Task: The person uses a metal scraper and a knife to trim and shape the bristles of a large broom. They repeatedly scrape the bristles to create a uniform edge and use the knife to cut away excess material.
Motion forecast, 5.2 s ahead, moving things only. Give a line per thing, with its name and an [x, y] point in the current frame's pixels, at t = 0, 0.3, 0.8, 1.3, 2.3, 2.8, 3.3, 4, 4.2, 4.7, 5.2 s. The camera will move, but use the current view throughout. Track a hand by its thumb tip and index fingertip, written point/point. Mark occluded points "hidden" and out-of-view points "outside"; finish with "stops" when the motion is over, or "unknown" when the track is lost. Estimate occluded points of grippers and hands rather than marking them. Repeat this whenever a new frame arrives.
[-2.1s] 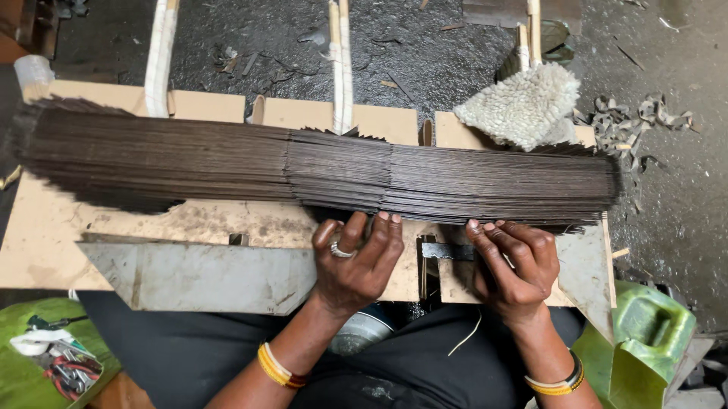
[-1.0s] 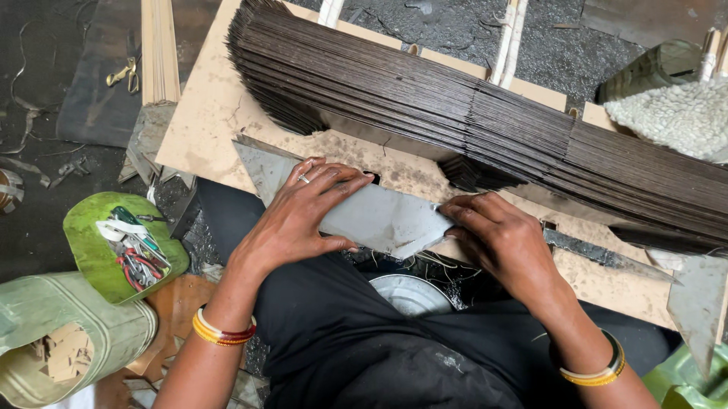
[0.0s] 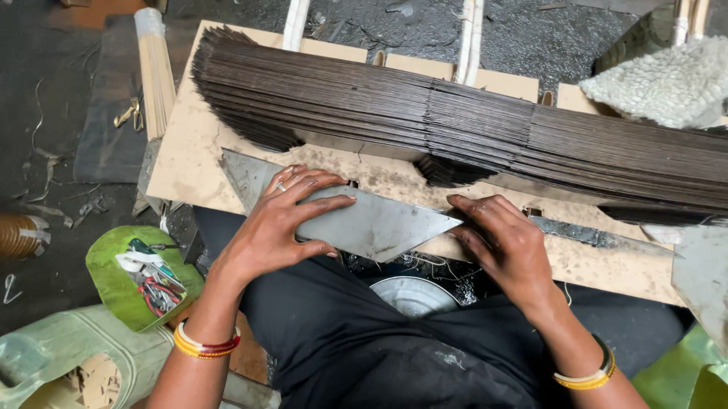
knife with black taped handle: [594, 237] [594, 237] [594, 237] [594, 237] [573, 215] [562, 231] [568, 174] [526, 155] [549, 153] [538, 141] [478, 175]
gray trapezoid metal sheet: [341, 216] [342, 218] [342, 219] [334, 203] [323, 197] [239, 175] [209, 182] [221, 167] [223, 168] [239, 169] [322, 106]
left hand: [333, 256]/[354, 199] [332, 262]/[353, 201] [327, 260]/[344, 203] [305, 252]/[323, 177] [347, 210]/[372, 188] [246, 191]/[240, 157] [215, 186]/[206, 163] [224, 169]/[219, 147] [229, 172]/[223, 147] [241, 177]/[243, 144] [335, 122]/[346, 82]
right hand: [456, 234]/[455, 200] [458, 233]/[453, 209] [464, 216]/[461, 206] [483, 192]/[493, 181] [584, 251]/[574, 202] [567, 243]/[567, 217] [549, 173]/[561, 167] [519, 166]/[559, 126] [537, 165]/[580, 123] [523, 152]/[566, 103] [472, 204]/[474, 187]

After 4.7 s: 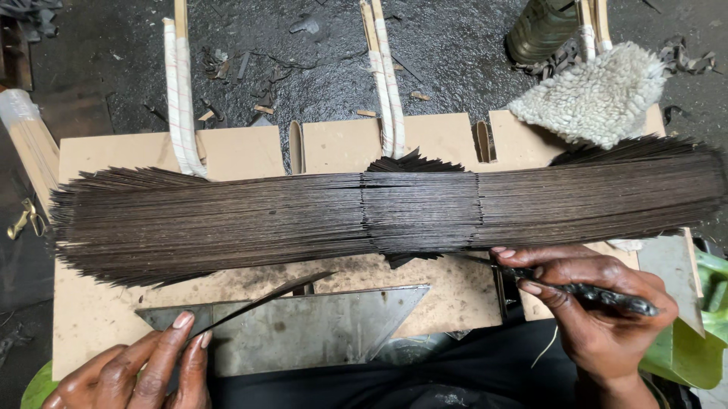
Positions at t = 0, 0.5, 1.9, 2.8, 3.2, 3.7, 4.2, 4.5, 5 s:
knife with black taped handle: [557, 285] [497, 334] [537, 357] [507, 297] stops
gray trapezoid metal sheet: [193, 337] [287, 299] [303, 284] [313, 285] [293, 276] [252, 281] [245, 283] stops
left hand: [199, 349]/[190, 318] [308, 307]/[312, 276] [347, 275]/[366, 254] [370, 275]/[359, 255] [333, 281]/[340, 280] [128, 279]/[114, 288] [125, 287]/[114, 298] [124, 287]/[113, 298] [128, 293]/[111, 310]
right hand: [534, 281]/[585, 251] [505, 377]/[501, 357] [581, 366]/[556, 373] [475, 313]/[486, 279] [371, 272]/[356, 254] [341, 282]/[327, 273] [336, 282]/[322, 274] [335, 284]/[320, 275] [325, 287]/[315, 281]

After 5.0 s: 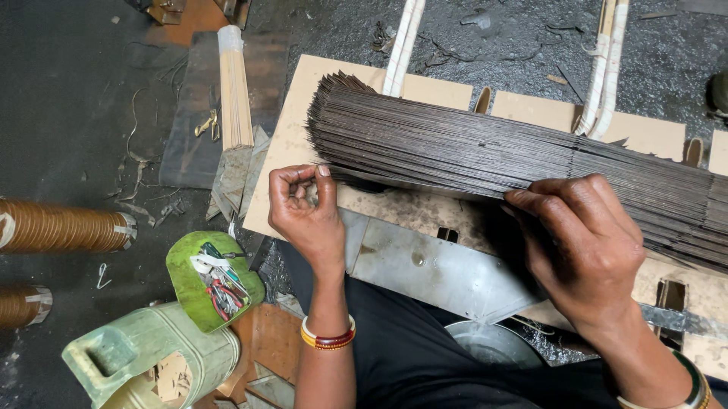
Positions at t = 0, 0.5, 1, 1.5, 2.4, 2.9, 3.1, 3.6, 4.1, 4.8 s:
gray trapezoid metal sheet: [430, 189] [421, 187] [419, 187] [419, 188] [395, 190] [382, 186] [380, 184] [372, 179] [383, 188] hidden
left hand: [323, 168]/[310, 175] [321, 168]/[307, 176] [320, 168]/[307, 176] [320, 174]/[302, 180] [314, 171]/[303, 168] [311, 179]/[297, 174] [311, 179]/[295, 174] [312, 180]/[296, 171] [303, 170]/[290, 168] [374, 197]/[383, 199]
right hand: [512, 210]/[515, 195] [502, 209]/[503, 191] [501, 209]/[501, 194] [501, 212]/[502, 196] [429, 208]/[432, 185] [405, 200]/[401, 186] [405, 197]/[399, 183] [384, 192]/[379, 177] [390, 203]/[387, 187] [585, 281]/[583, 246]

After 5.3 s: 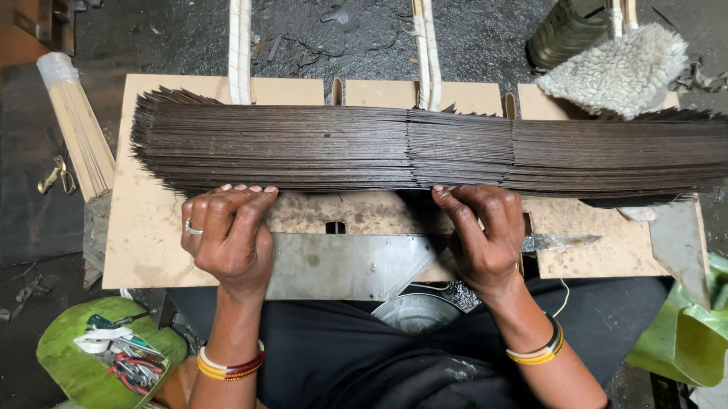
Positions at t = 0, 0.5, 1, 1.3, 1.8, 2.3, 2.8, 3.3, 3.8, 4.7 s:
gray pointed metal sheet: [341, 267] [341, 267] [341, 267] [341, 267] [341, 267] [359, 250] [364, 236] [362, 226] [345, 264] [370, 55]
left hand: [263, 189]/[271, 190] [242, 202]/[261, 197] [244, 196]/[263, 193] [266, 182]/[278, 176] [280, 157]/[285, 158] [232, 264]/[215, 234] [242, 271]/[245, 242] [245, 269]/[249, 243] [301, 388]/[291, 370] [287, 211]/[289, 177]
right hand: [449, 206]/[439, 186] [424, 220]/[425, 188] [429, 211]/[428, 184] [440, 200]/[438, 178] [448, 175]/[443, 164] [389, 295]/[381, 241] [370, 283]/[361, 227] [374, 283]/[367, 225] [399, 309]/[427, 245] [413, 155]/[426, 125]

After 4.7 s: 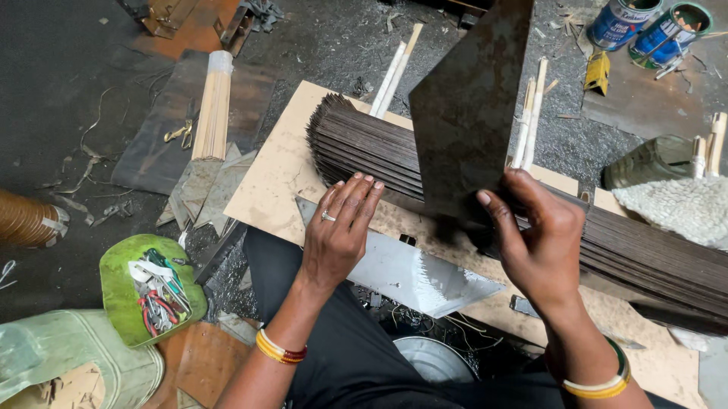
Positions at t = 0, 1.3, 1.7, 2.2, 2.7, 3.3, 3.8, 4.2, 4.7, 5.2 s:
gray pointed metal sheet: [472, 119] [431, 206] [431, 216] [428, 222] [428, 229] hidden hidden hidden hidden hidden
gray trapezoid metal sheet: [398, 270] [398, 270] [398, 270] [398, 270] [398, 270] [410, 277] [423, 288] [423, 292] [424, 296] [414, 290]
left hand: [363, 209]/[379, 182] [346, 172]/[365, 157] [347, 173]/[361, 162] [346, 175]/[354, 167] [346, 190]/[357, 173] [386, 317]/[410, 250] [387, 325]/[410, 254] [389, 324]/[414, 255] [390, 321]/[414, 257] [393, 318]/[415, 254]
right hand: [486, 196]/[504, 177] [468, 213]/[443, 185] [464, 221]/[444, 197] [444, 225]/[437, 195] [453, 237]/[447, 208] [468, 322]/[460, 285] [468, 317]/[466, 288] [469, 330]/[469, 291] [455, 339]/[461, 296] [440, 340]/[451, 289]

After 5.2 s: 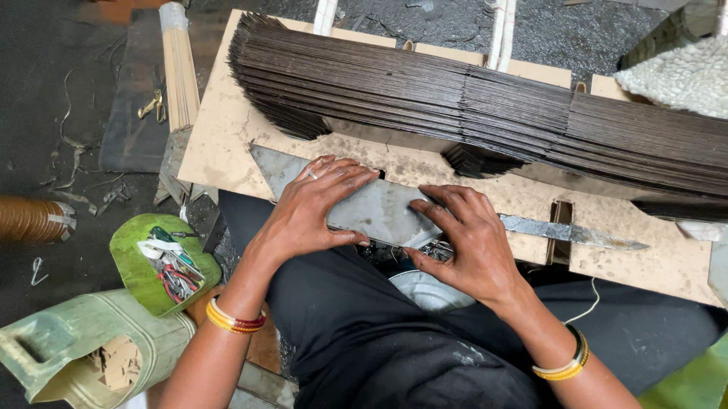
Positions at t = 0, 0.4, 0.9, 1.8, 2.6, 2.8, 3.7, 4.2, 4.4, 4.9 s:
knife with black taped handle: [570, 233] [570, 233] [553, 229] [662, 182] [643, 190] [614, 231] [561, 243] [659, 209] [689, 233] [660, 183]
gray trapezoid metal sheet: [364, 206] [372, 204] [372, 196] [199, 173] [213, 164] [226, 163] [243, 152] stops
left hand: [363, 241]/[375, 172] [368, 242]/[378, 168] [373, 203]/[414, 192] [222, 183]/[202, 163] [235, 188]/[214, 162] [245, 187]/[224, 160] [256, 189]/[232, 164] [251, 190]/[224, 163] [254, 184]/[235, 158] [255, 186]/[238, 159]
right hand: [410, 254]/[415, 202] [414, 253]/[422, 201] [550, 245]/[563, 211] [598, 150]/[622, 136] [566, 143]/[582, 141] [570, 176]/[593, 178] [550, 201]/[576, 196] [630, 176]/[647, 182] [686, 193]/[708, 194] [591, 136]/[618, 131]

